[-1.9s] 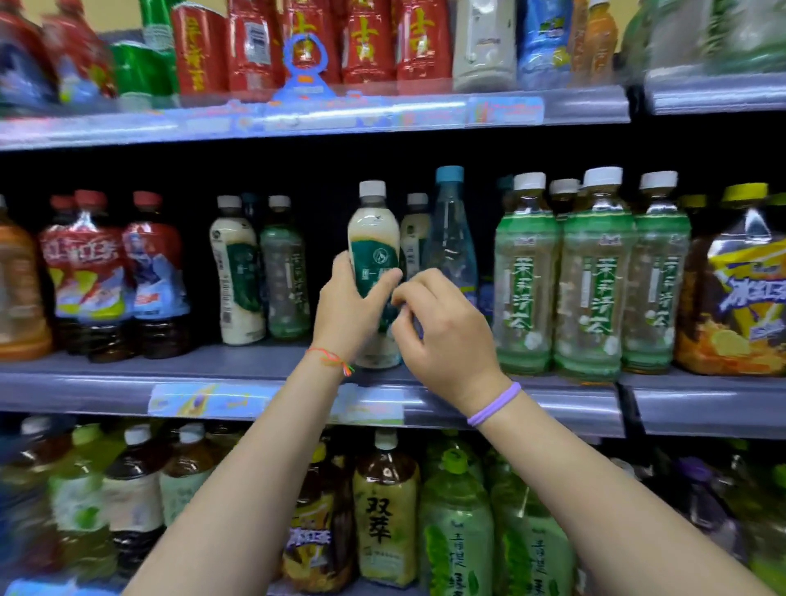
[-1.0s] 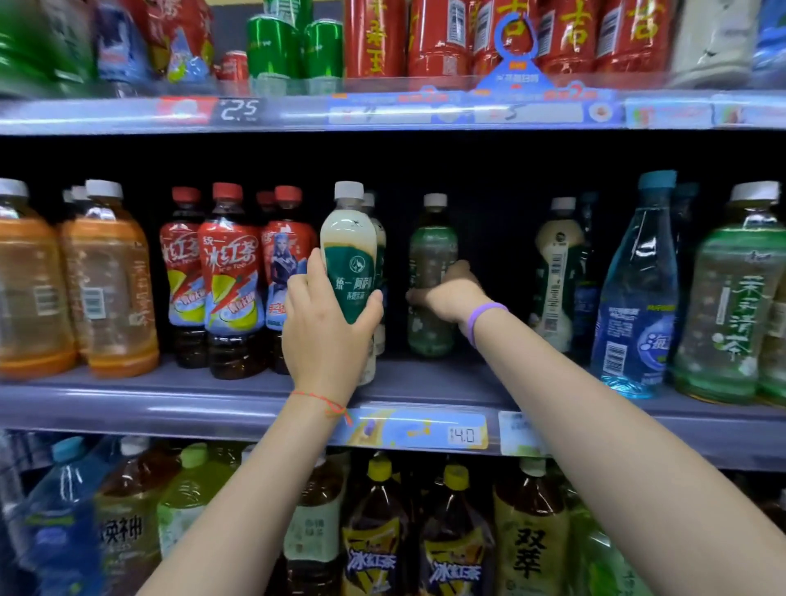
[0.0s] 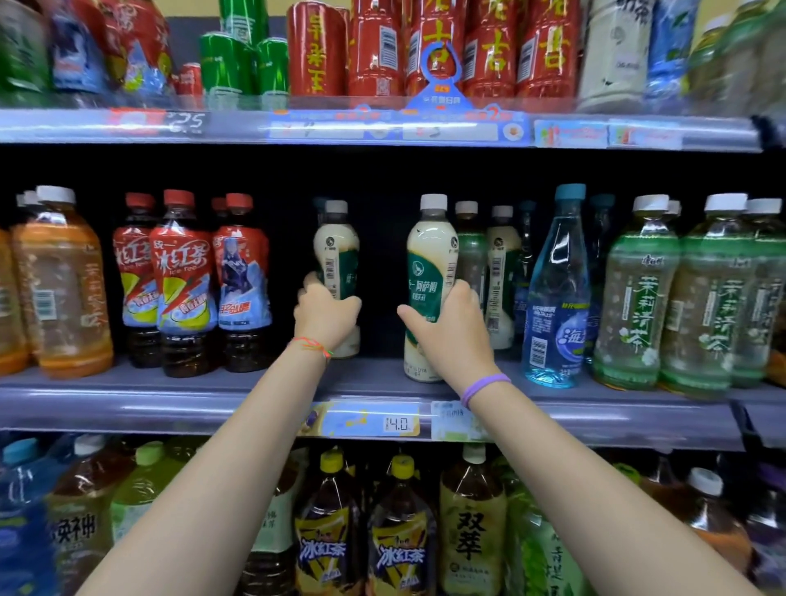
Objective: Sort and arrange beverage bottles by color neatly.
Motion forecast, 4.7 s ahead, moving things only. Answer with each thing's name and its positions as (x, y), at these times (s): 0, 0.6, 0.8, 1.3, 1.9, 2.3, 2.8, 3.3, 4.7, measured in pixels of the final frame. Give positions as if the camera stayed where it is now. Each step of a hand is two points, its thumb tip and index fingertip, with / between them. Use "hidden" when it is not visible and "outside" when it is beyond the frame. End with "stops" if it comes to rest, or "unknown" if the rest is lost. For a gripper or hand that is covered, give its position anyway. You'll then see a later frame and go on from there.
white milk tea bottle with green label: (431, 289) (460, 286) (460, 286) (460, 286) (460, 286) (460, 286) (460, 286) (460, 286) (411, 281)
white milk tea bottle with green label: (336, 279) (414, 275) stops
blue drink bottle with teal cap: hidden (313, 273) (320, 269) (328, 280) (395, 281) (382, 283) (286, 278) (294, 282) (294, 282)
blue drink bottle with teal cap: (559, 289) (559, 289) (559, 289) (559, 289) (559, 285) (539, 256) (349, 280) (354, 271) (354, 271)
left hand: (359, 300)/(324, 284) (283, 304)/(236, 233) (269, 312)/(250, 237) (336, 302)/(288, 246) (424, 304)/(370, 264) (407, 309)/(360, 279) (305, 306)/(254, 269) (401, 310)/(399, 274) (449, 327)/(453, 307)
right hand: (400, 305)/(439, 295) (325, 289)/(349, 267) (297, 270)/(348, 263) (354, 242)/(366, 232) (526, 283)/(571, 259) (477, 280)/(528, 246) (322, 278)/(360, 276) (473, 268)/(466, 258) (490, 275)/(533, 267)

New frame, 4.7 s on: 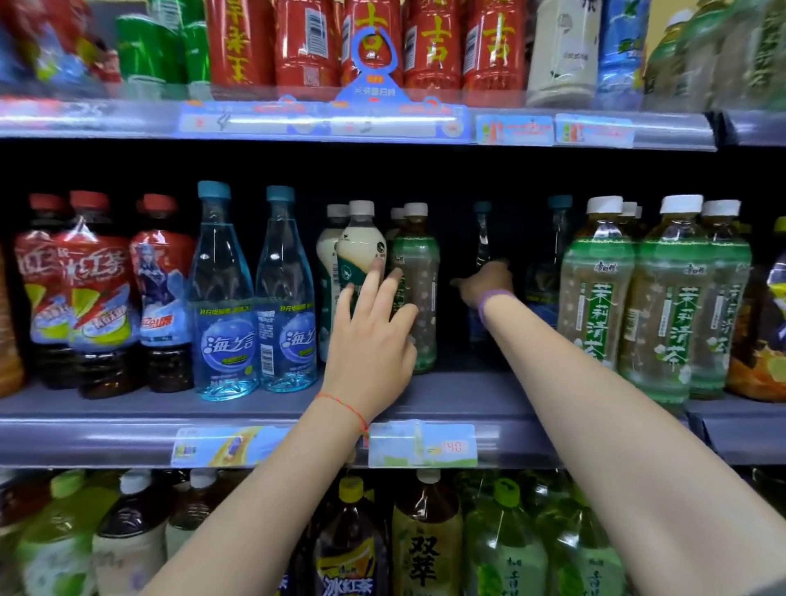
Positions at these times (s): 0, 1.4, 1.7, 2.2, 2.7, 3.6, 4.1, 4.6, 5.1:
green jasmine tea bottle: (597, 295) (597, 295) (597, 295) (589, 297) (488, 297) (446, 298) (492, 297) (553, 299) (553, 299)
blue drink bottle with teal cap: (483, 276) (275, 294) (255, 291) (261, 295) (261, 295) (261, 295) (261, 295) (256, 294) (223, 293)
blue drink bottle with teal cap: (551, 276) (551, 276) (551, 276) (551, 276) (564, 278) (528, 301) (621, 253) (440, 254) (289, 292)
left hand: (398, 338)/(403, 317) (220, 322)/(226, 296) (251, 310)/(264, 293) (578, 347)/(565, 318) (518, 345)/(470, 333) (475, 344)/(430, 335) (514, 346)/(481, 340) (293, 309)/(224, 264) (246, 318)/(184, 272)
right hand: (451, 280)/(497, 271) (218, 284)/(285, 261) (300, 273)/(319, 258) (582, 309)/(572, 260) (558, 342)/(543, 279) (509, 311)/(505, 267) (592, 227)/(652, 127) (410, 231)/(469, 168) (265, 276)/(305, 233)

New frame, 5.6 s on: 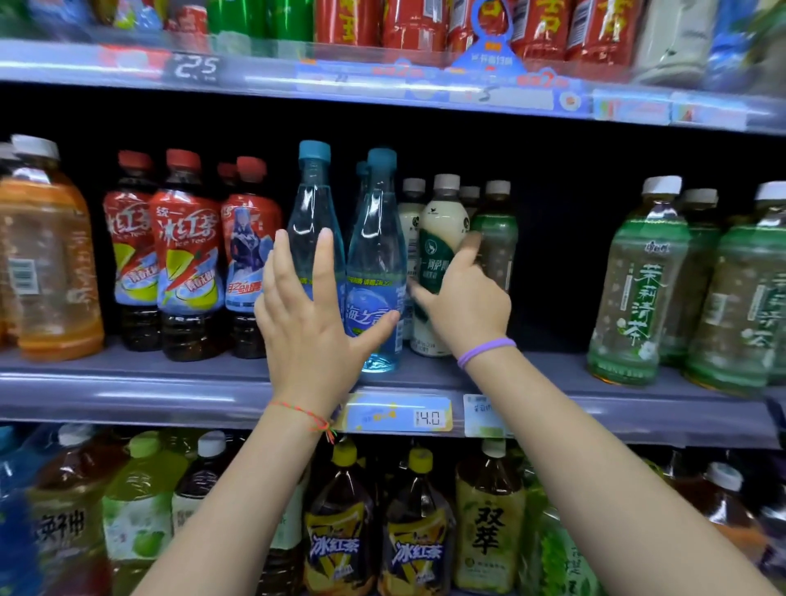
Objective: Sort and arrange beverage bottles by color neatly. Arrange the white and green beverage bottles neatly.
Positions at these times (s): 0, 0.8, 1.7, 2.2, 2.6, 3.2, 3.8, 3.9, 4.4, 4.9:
white milk tea bottle with green label: (440, 267) (455, 273) (484, 274) (517, 273) (512, 273) (485, 273) (440, 271) stops
white milk tea bottle with green label: (410, 246) (410, 246) (410, 246) (415, 261) (444, 261) (458, 247) hidden hidden hidden hidden
white milk tea bottle with green label: (470, 217) (470, 217) (470, 217) (470, 217) (470, 217) (470, 217) (480, 258) (477, 259) (501, 268) (492, 272)
green jasmine tea bottle: (494, 261) (494, 266) (568, 270) stops
left hand: (389, 307)/(317, 239) (479, 312)/(454, 241) (488, 310)/(494, 255) (450, 294)/(405, 245) (457, 281)/(414, 260) (480, 261)/(436, 217) (452, 301)/(459, 247) (448, 300)/(460, 253) (457, 304)/(461, 255) (459, 307)/(447, 241)
right hand: (415, 276)/(477, 233) (499, 286)/(486, 263) (511, 261)/(503, 263) (501, 292)/(525, 292) (499, 294)/(521, 292) (481, 301)/(476, 288) (463, 290)/(459, 268) (449, 294)/(448, 269) (490, 309)/(463, 276) (492, 302)/(528, 258)

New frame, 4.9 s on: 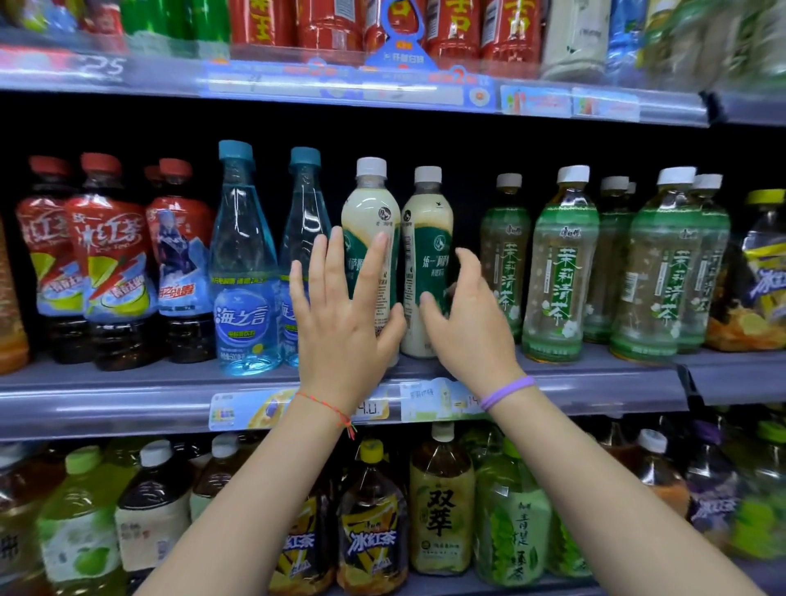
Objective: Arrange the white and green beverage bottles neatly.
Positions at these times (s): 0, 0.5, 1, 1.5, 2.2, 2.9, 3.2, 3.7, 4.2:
white milk tea bottle with green label: hidden hidden hidden hidden hidden hidden (683, 249) (683, 249) (614, 253)
green jasmine tea bottle: (561, 264) (557, 264) (497, 262) (504, 264) (491, 264) stops
green jasmine tea bottle: (660, 265) (660, 265) (660, 265) (614, 262) (560, 263) (571, 263) stops
green jasmine tea bottle: (703, 263) (703, 263) (703, 263) (703, 263) (703, 263) (685, 266) (635, 267) (608, 265) (614, 263)
green jasmine tea bottle: hidden hidden hidden (659, 255) (659, 255) (659, 255) (659, 255) (603, 255) (570, 229)
left hand: (392, 297)/(373, 233) (454, 310)/(447, 271) (511, 318)/(527, 276) (545, 299)/(515, 248) (552, 306)/(554, 244) (629, 311)/(623, 263) (632, 303)/(627, 248) (610, 296)/(619, 241) (613, 295)/(618, 241)
right hand: (426, 291)/(458, 246) (528, 287)/(574, 271) (597, 287)/(582, 256) (607, 312)/(630, 264) (663, 278)/(643, 262) (665, 300)/(656, 265) (646, 303)/(661, 235) (611, 294)/(600, 274) (577, 257)/(607, 249)

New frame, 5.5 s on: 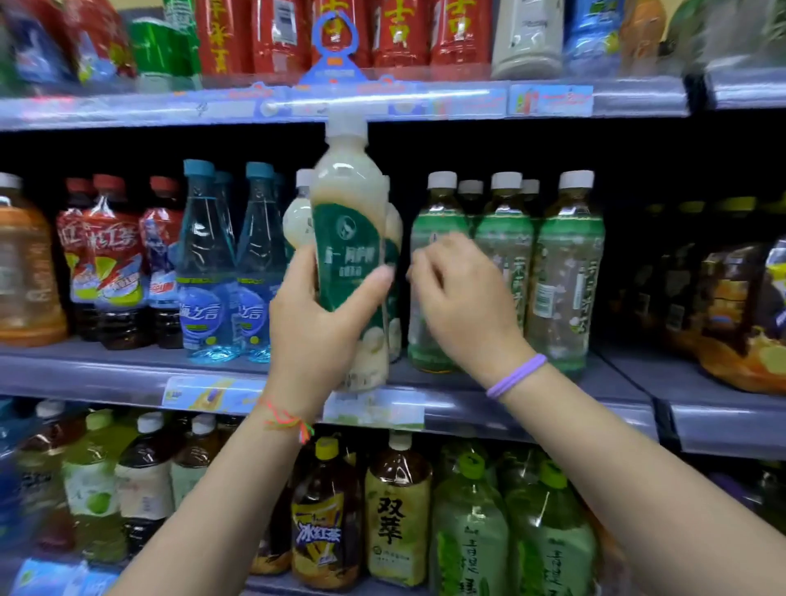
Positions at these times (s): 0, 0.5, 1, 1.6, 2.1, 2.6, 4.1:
white milk tea bottle with green label: (350, 252) (382, 259) (389, 270) stops
green jasmine tea bottle: (438, 272) (463, 269) stops
green jasmine tea bottle: (505, 270) (505, 270) (505, 270) (518, 274) (514, 274) (527, 276) (527, 276)
green jasmine tea bottle: (566, 273) (566, 273) (596, 278) (683, 281) (637, 281) (652, 287) (658, 285)
green jasmine tea bottle: (531, 221) (531, 221) (531, 221) (531, 221) hidden hidden (641, 271)
left hand: (385, 267)/(360, 255) (411, 264)/(364, 265) (412, 283)/(358, 228) (538, 329)/(536, 266) (569, 326)/(547, 289) (636, 343)/(579, 252) (661, 346)/(596, 292)
right hand: (410, 258)/(415, 290) (425, 330)/(433, 317) (558, 292)/(599, 271) (620, 300)/(666, 286) (590, 307)/(601, 295) (628, 319)/(602, 331) (649, 315)/(654, 297)

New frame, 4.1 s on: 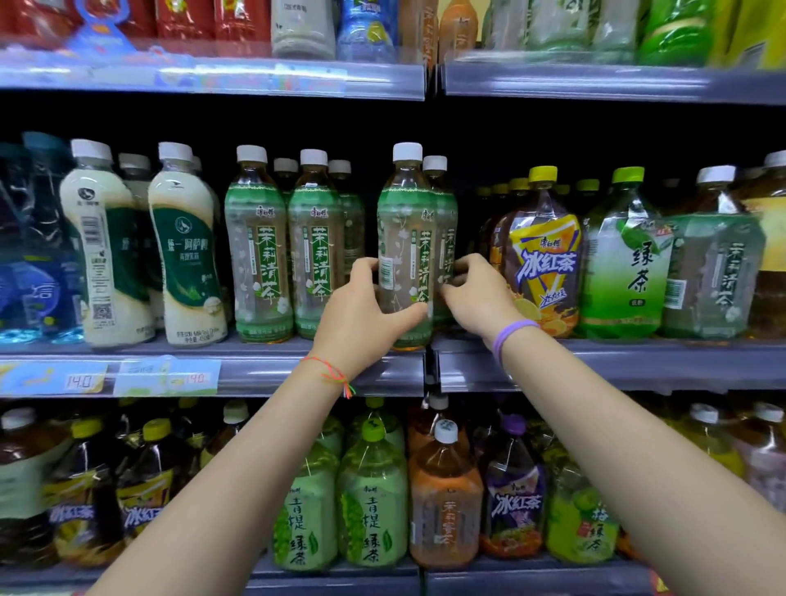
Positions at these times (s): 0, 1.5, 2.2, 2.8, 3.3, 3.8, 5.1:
white milk tea bottle with green label: (185, 245) (185, 245) (185, 245) (185, 245) (185, 245) (185, 245) (252, 247)
green jasmine tea bottle: (286, 203) (286, 203) (286, 203) (286, 203) (263, 241) hidden hidden
green jasmine tea bottle: (257, 245) (257, 245) (257, 245) (257, 245) (299, 247) (300, 246) (293, 246)
green jasmine tea bottle: (314, 245) (330, 243) (361, 249) (372, 246) stops
green jasmine tea bottle: (407, 247) (443, 245) stops
green jasmine tea bottle: (346, 237) hidden (345, 195) (348, 205) stops
green jasmine tea bottle: (440, 242) (411, 218) stops
left hand: (427, 302)/(385, 259) (323, 241)/(300, 224) (330, 221)/(343, 243) (264, 286)/(229, 241) (255, 248)/(255, 245) (274, 224)/(314, 240) (130, 289)/(73, 245)
right hand: (441, 279)/(453, 265) (310, 266)/(358, 253) (375, 207)/(374, 231) (287, 251)/(282, 216) (273, 277)/(322, 240) (286, 288)/(325, 233) (224, 278)/(277, 257)

